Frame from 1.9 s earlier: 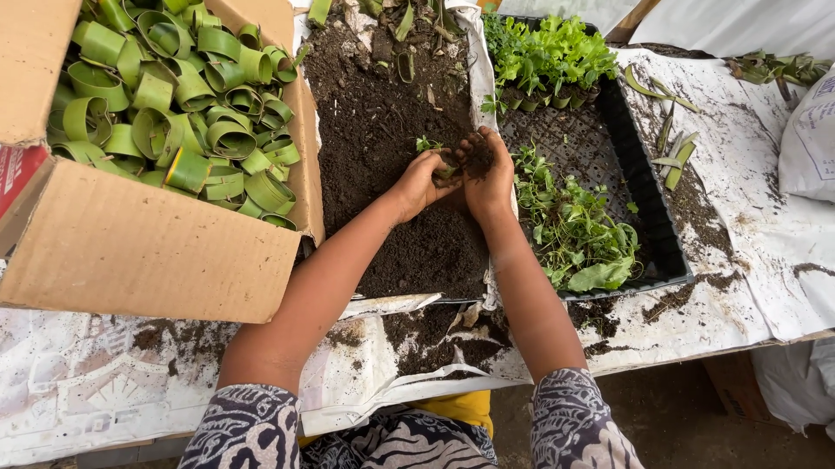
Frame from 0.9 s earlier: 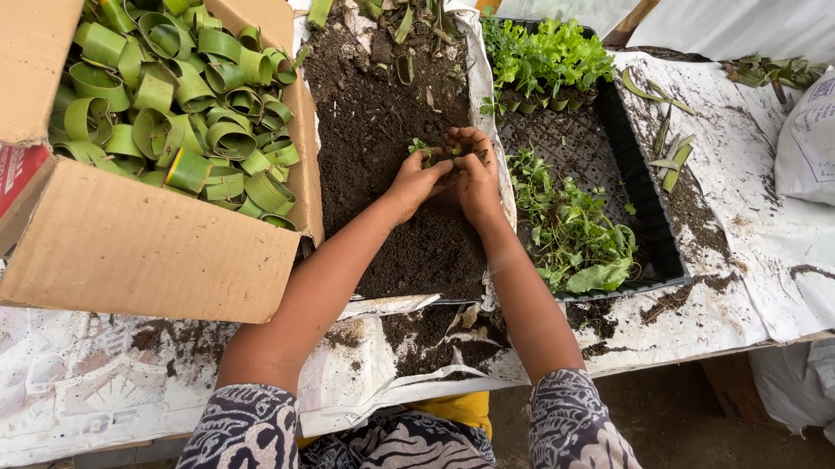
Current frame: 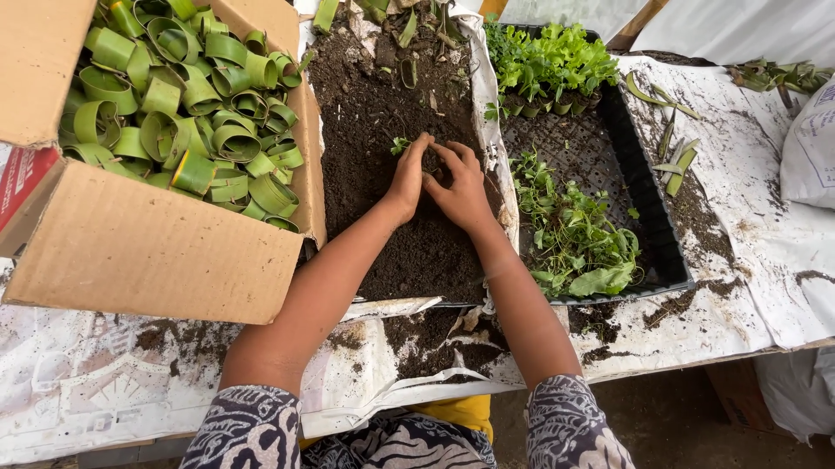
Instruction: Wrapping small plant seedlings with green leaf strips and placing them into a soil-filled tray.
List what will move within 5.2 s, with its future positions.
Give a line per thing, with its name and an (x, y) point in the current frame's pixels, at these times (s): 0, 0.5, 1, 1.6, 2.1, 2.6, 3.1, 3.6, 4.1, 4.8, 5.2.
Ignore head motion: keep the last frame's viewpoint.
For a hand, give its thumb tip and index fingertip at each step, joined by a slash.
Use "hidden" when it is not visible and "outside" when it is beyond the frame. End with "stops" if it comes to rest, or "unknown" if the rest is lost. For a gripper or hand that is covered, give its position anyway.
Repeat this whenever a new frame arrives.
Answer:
small seedling wrapped in a green leaf ring: (429, 159) (436, 155) (437, 152) (529, 119) (527, 112) (511, 95) hidden hidden hidden hidden hidden
curled green leaf strip ring: hidden hidden hidden hidden hidden hidden (279, 149) outside (391, 269) (431, 163) (430, 152)
left hand: (430, 133)/(433, 133) (449, 144)/(435, 142) (444, 145)/(432, 141) (446, 154)/(453, 165) (445, 157)/(453, 167) (448, 160)/(454, 169) (447, 160)/(452, 169) (447, 167)/(451, 177) (445, 164)/(448, 172) (426, 153)/(431, 145) (429, 144)/(434, 135)
right hand: (425, 173)/(433, 141) (433, 166)/(444, 143) (432, 166)/(448, 146) (516, 126)/(533, 115) (519, 125)/(540, 109) (502, 87)/(504, 82) (250, 149)/(253, 139) (350, 435)/(346, 425) (415, 254)/(441, 271) (411, 240)/(443, 188) (414, 215)/(422, 177)

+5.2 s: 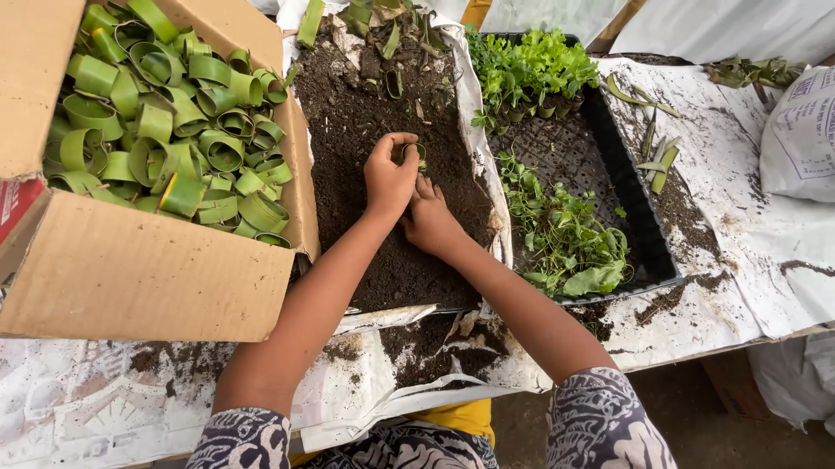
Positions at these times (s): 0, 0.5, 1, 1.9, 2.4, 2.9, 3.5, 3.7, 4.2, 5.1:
curled green leaf strip ring: (412, 156) (391, 152) (414, 158) (404, 161) (382, 158) (404, 162) (413, 163) (410, 164) (414, 163) (409, 169)
left hand: (411, 149)/(416, 140) (401, 149)/(403, 143) (427, 155)/(428, 150) (406, 154)/(408, 147) (378, 155)/(378, 148) (402, 161)/(407, 153) (399, 150)/(398, 148) (397, 148)/(394, 147) (405, 151)/(410, 151) (415, 169)/(415, 158)
right hand: (401, 219)/(407, 181) (394, 212)/(410, 191) (366, 273)/(379, 198) (382, 211)/(389, 202) (394, 196)/(395, 178) (423, 150)/(424, 142) (431, 147)/(429, 150) (427, 148)/(420, 158) (422, 152)/(429, 151) (454, 146)/(462, 151)

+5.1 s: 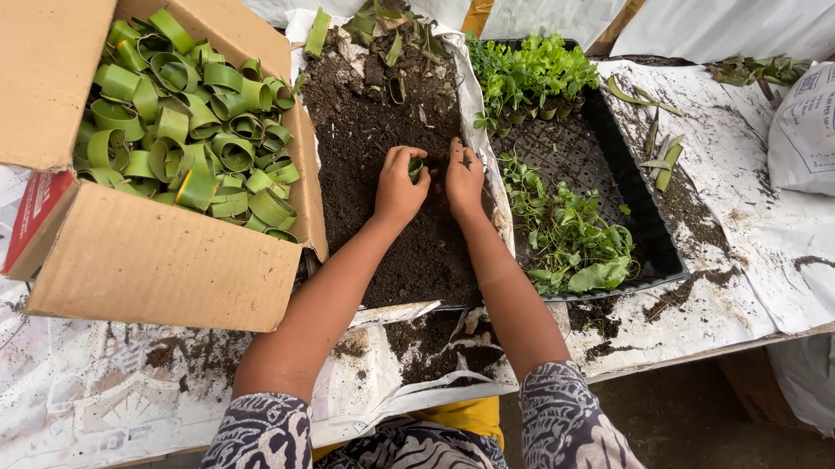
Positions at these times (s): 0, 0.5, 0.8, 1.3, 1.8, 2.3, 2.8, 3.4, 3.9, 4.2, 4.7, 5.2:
curled green leaf strip ring: (416, 168) (432, 181) (434, 184) (428, 186) (422, 187) (416, 188) (416, 181) (409, 185) (407, 185) (406, 186) (409, 178) (409, 173)
left hand: (422, 168)/(422, 157) (436, 193)/(444, 158) (438, 198)/(442, 157) (438, 163)/(431, 133) (422, 151)/(404, 138) (377, 148)/(387, 164) (378, 144)/(380, 176) (340, 137)/(368, 161) (374, 137)/(388, 145) (388, 150)/(397, 135) (360, 135)/(383, 148) (389, 140)/(385, 135)
right hand: (460, 143)/(468, 149) (467, 142)/(458, 159) (451, 147)/(450, 157) (475, 146)/(461, 131) (461, 145)/(434, 124) (432, 174)/(419, 152) (409, 188)/(412, 159) (407, 188)/(410, 160) (404, 190)/(406, 155) (400, 193)/(407, 155) (406, 185)/(412, 153) (406, 186)/(412, 153)

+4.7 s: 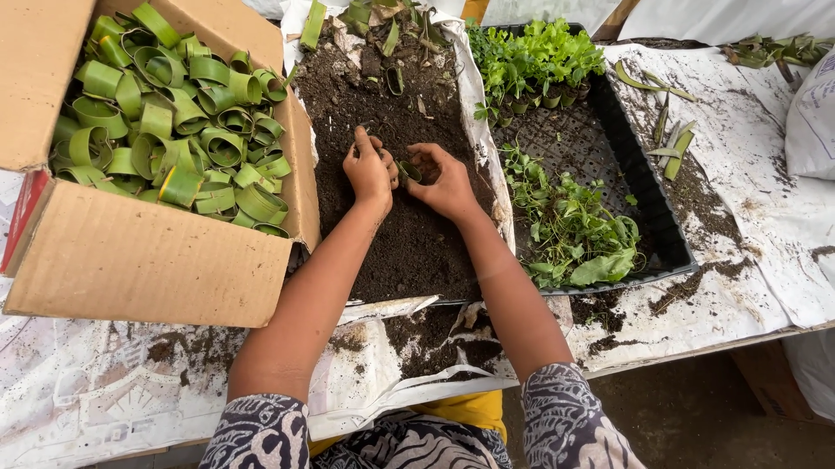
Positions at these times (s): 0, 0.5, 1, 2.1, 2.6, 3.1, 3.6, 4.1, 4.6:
left hand: (357, 129)/(381, 142) (388, 134)/(384, 128) (392, 136)/(397, 138) (414, 175)/(413, 170) (427, 185)/(415, 166) (410, 169)/(405, 147) (413, 150)/(410, 146) (425, 145)/(416, 147) (415, 155)/(412, 149)
right hand: (406, 180)/(411, 147) (405, 181)/(411, 147) (406, 183)/(408, 148) (424, 157)/(428, 138) (431, 144)/(437, 131) (424, 163)/(425, 142) (432, 167)/(424, 140) (431, 166)/(424, 146) (438, 150)/(441, 143)

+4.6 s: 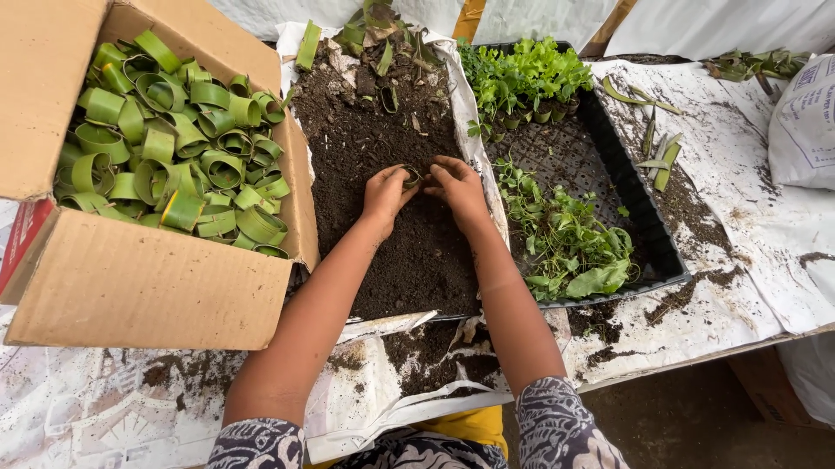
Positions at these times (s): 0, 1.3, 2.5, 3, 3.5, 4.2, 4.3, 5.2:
curled green leaf strip ring: (410, 176) (404, 177) (401, 176) (401, 174) (408, 181) (389, 168) (398, 170) (395, 172)
left hand: (411, 172)/(407, 166) (410, 169)/(395, 165) (398, 155)/(396, 162) (411, 161)/(398, 163) (412, 160)/(407, 165) (402, 152)/(385, 152) (393, 149)/(387, 156) (391, 147)/(390, 157)
right hand: (433, 167)/(436, 159) (442, 169)/(442, 147) (401, 205)/(410, 183) (431, 181)/(424, 166) (390, 210)/(422, 154) (414, 202)/(415, 170) (417, 189)/(417, 159) (413, 176)/(408, 191)

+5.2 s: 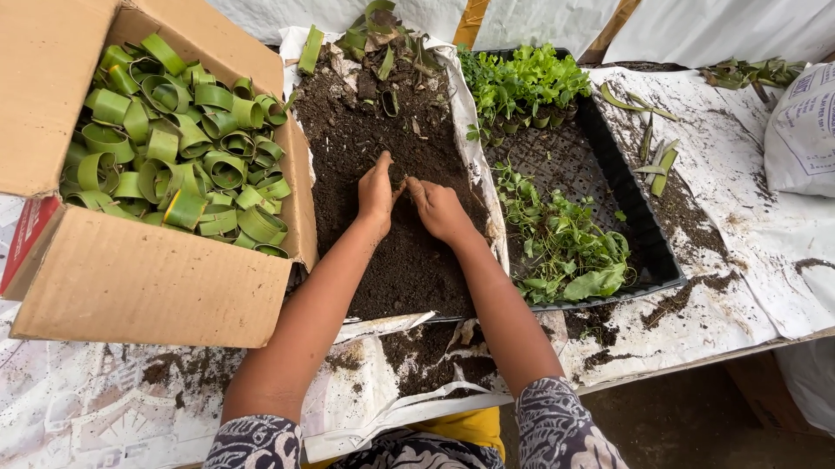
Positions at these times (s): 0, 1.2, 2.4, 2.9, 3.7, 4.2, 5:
curled green leaf strip ring: (394, 175) (381, 174) (420, 193) (369, 172) (407, 194) (381, 181) (378, 176)
left hand: (391, 150)/(390, 160) (390, 165)/(377, 161) (426, 176)/(419, 180) (376, 162)/(360, 156) (412, 169)/(402, 179) (398, 169)/(379, 177) (393, 167)/(383, 166)
right hand: (412, 178)/(407, 193) (396, 201)/(401, 180) (443, 157)/(425, 146) (387, 222)/(385, 216) (435, 156)/(421, 146) (401, 196)/(415, 162) (380, 232)/(393, 234)

